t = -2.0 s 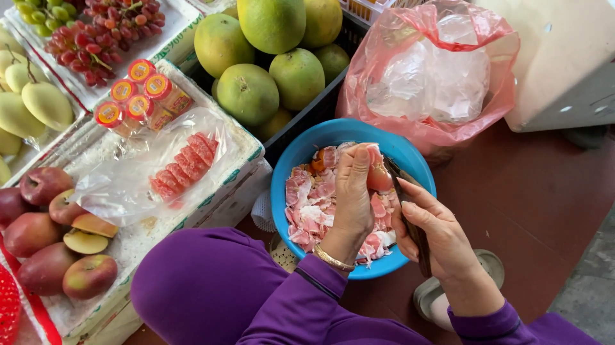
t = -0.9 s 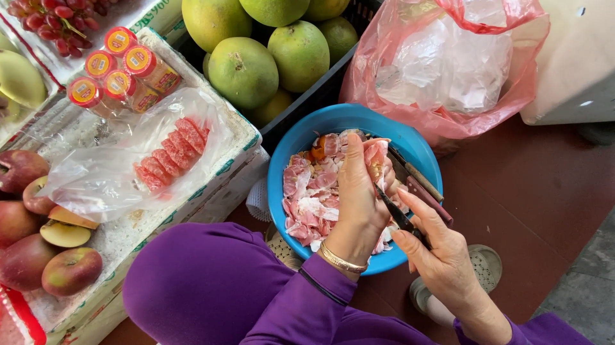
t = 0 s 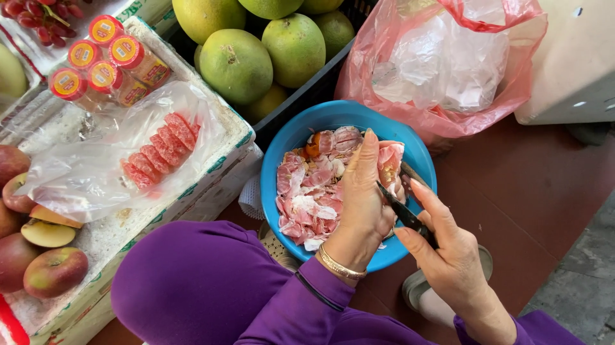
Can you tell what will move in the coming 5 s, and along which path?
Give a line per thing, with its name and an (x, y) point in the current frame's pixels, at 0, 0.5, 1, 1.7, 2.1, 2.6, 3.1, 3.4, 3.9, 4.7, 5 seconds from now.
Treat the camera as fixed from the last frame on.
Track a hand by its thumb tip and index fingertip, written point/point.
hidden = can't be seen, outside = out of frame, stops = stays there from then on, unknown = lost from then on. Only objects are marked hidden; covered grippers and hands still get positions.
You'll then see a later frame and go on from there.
pink pomelo segment: (389, 165) (394, 166) (396, 173) (404, 172) (402, 171) (402, 176) (403, 179) (406, 181) (404, 184) (409, 200) (405, 182)
small knife with dark wooden handle: (406, 216) (412, 212) (467, 210) (416, 208) (417, 199) (434, 217) (425, 201) (426, 200) (429, 196) (464, 203) (452, 205)
left hand: (366, 137)/(392, 150) (372, 138)/(397, 149) (378, 136)/(406, 156) (384, 140)/(411, 154) (384, 139)/(407, 151) (388, 144)/(402, 156) (387, 146)/(409, 154) (388, 150)/(410, 158) (398, 153)/(406, 163) (417, 171)/(425, 172) (396, 154)/(403, 158)
right hand: (401, 237)/(414, 186) (408, 235)/(418, 183) (468, 197)/(453, 169) (411, 225)/(416, 175) (414, 215)/(412, 181) (430, 213)/(427, 170) (416, 220)/(425, 174) (415, 218)/(426, 172) (413, 219)/(426, 172) (465, 182)/(451, 156) (458, 199)/(457, 150)

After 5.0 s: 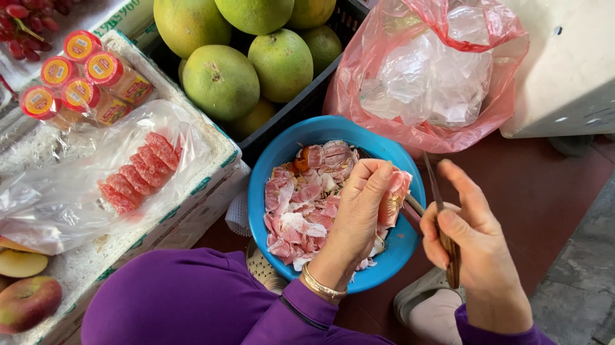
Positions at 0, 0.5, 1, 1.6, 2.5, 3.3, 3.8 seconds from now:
pink pomelo segment: (394, 197) (395, 188) (392, 189) (396, 188) (359, 173) (364, 173) (365, 176)
small knife with dark wooden handle: (441, 218) (419, 217) (416, 214) (423, 218) (359, 268) stops
left hand: (384, 169)/(391, 172) (389, 175)/(386, 172) (387, 176)/(383, 171) (392, 179)/(408, 162) (326, 168)/(358, 142) (351, 166)/(355, 148) (348, 160)/(354, 145)
right hand: (446, 214)/(444, 164) (421, 209)/(406, 173) (417, 210)/(404, 173) (436, 206)/(402, 182) (387, 193)/(382, 204) (377, 197)/(370, 198) (381, 196)/(375, 194)

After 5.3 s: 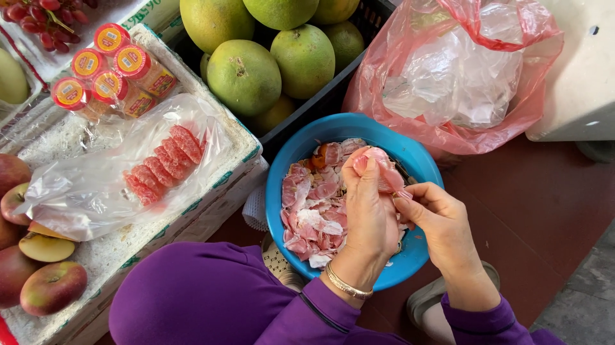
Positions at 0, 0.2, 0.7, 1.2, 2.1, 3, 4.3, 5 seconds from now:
pink pomelo segment: (381, 172) (382, 172) (389, 178) (385, 175) (386, 174) (347, 155) (344, 169) (367, 170)
left hand: (371, 160)/(363, 150) (366, 160)/(362, 150) (371, 161)/(371, 157) (368, 162)/(365, 153) (370, 162)/(369, 152) (331, 145)/(334, 136) (319, 158)/(326, 146) (339, 167)/(369, 143)
right hand: (399, 199)/(399, 196) (399, 201)/(398, 199) (407, 210)/(406, 205) (409, 199)/(398, 200) (409, 203)/(402, 198) (412, 214)/(408, 208) unknown

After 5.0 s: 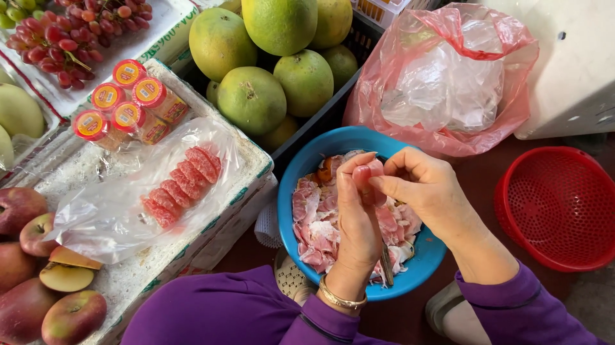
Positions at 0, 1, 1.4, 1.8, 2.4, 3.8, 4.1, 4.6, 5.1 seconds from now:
pink pomelo segment: (368, 177) (357, 178) (364, 175) (353, 173) (380, 175) (376, 181) (379, 182) stops
left hand: (343, 175)/(368, 153) (368, 162)/(359, 159) (388, 161)/(379, 165) (358, 156)/(355, 151) (368, 166)/(354, 165) (364, 173)/(364, 165) (369, 175)/(368, 165) stops
right hand: (377, 182)/(381, 178) (372, 196)/(377, 200) (399, 182)/(412, 187) (397, 192)/(415, 198) (393, 191)/(388, 176) (396, 184)/(390, 181) stops

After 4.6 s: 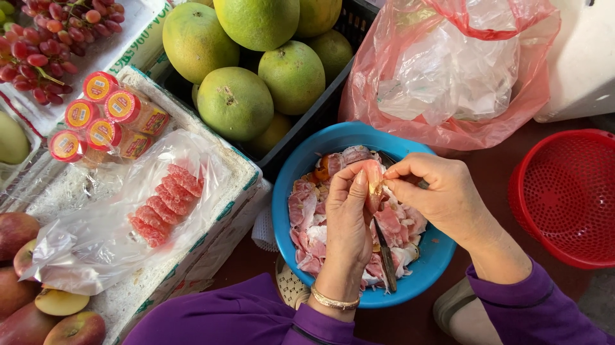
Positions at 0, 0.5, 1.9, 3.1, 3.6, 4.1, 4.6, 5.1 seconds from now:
pink pomelo segment: (374, 182) (376, 184) (359, 182) (365, 193) (380, 179) (381, 183) (385, 184) (390, 184)
left hand: (361, 172)/(363, 162) (363, 173)/(367, 163) (331, 175)/(349, 161) (350, 174)/(368, 166) (346, 180)/(371, 151) (373, 181)/(375, 162) (386, 182)/(374, 164) (399, 190)/(383, 170)
right hand: (392, 185)/(385, 180) (393, 185)/(387, 184) (395, 199)/(389, 195) (469, 149)/(474, 162) (394, 190)/(397, 176) (409, 181)/(407, 186) (404, 183)/(402, 181) (411, 184)/(410, 182)

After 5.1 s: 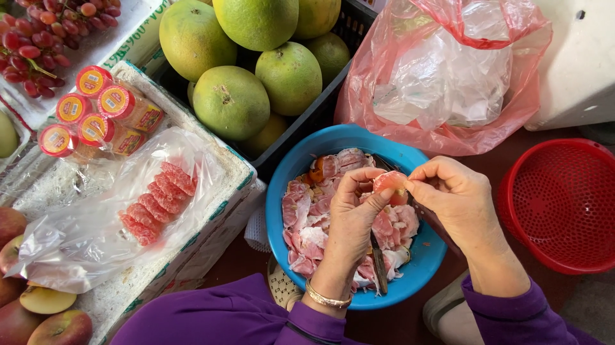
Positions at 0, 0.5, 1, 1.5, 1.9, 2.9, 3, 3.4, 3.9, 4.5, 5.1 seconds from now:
left hand: (401, 191)/(384, 171) (388, 181)/(371, 169) (402, 190)/(381, 178) (392, 185)/(368, 173) (393, 186)/(368, 173) (382, 185)/(369, 168) (380, 185)/(369, 168) (379, 184)/(369, 165) (378, 185)/(372, 165) (381, 180)/(372, 163) (382, 184)/(380, 166)
right hand: (412, 186)/(411, 184) (419, 184)/(416, 181) (408, 178)/(407, 185) (401, 183)/(400, 177) (422, 176)/(421, 175) (402, 192)/(399, 191) (404, 194)/(401, 196) (404, 200)/(401, 195) (423, 203)/(419, 204) (398, 196)/(391, 191) (403, 201)/(402, 202)

